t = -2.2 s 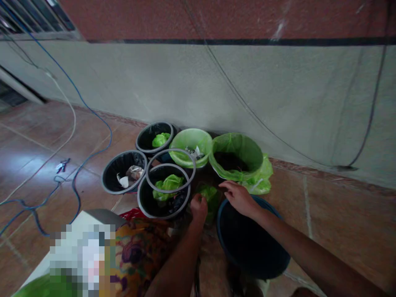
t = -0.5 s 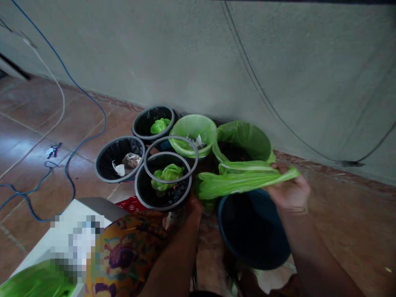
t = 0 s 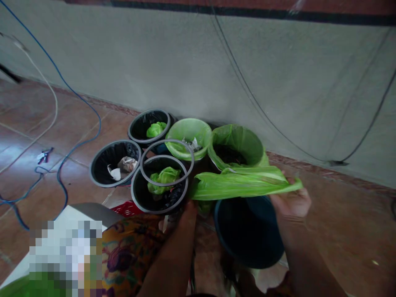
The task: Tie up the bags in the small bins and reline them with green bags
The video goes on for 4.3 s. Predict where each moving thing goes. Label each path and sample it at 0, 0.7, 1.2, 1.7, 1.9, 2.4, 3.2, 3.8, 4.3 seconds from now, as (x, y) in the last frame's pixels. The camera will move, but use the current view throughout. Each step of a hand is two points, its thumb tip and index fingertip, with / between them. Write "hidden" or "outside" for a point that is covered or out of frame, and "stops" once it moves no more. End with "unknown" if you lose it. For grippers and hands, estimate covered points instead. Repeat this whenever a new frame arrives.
green plastic bag: (243, 183) (340, 224) (334, 270) (350, 294) outside (319, 266) outside outside outside
right hand: (296, 183)/(293, 184) outside outside outside outside outside (358, 267)/(355, 250) (332, 253)/(330, 267) (304, 280)/(309, 230)

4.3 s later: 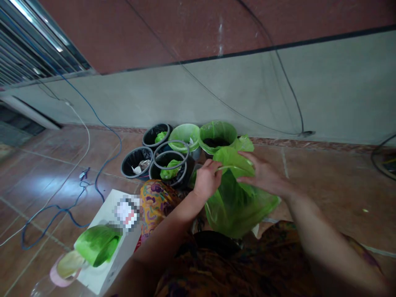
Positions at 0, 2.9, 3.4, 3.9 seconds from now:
green plastic bag: (236, 198) (232, 198) (233, 187) (231, 187)
right hand: (237, 179)/(236, 155) (232, 186)/(230, 189) (245, 170)/(246, 173) (252, 175)/(251, 169)

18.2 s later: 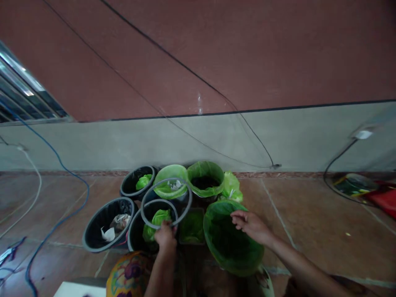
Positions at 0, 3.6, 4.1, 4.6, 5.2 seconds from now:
gray plastic bin ring: (166, 203) (230, 231) stops
left hand: (168, 220)/(169, 222) (213, 255)/(214, 256) unknown
right hand: (232, 217)/(230, 218) (229, 241)/(227, 243) unknown

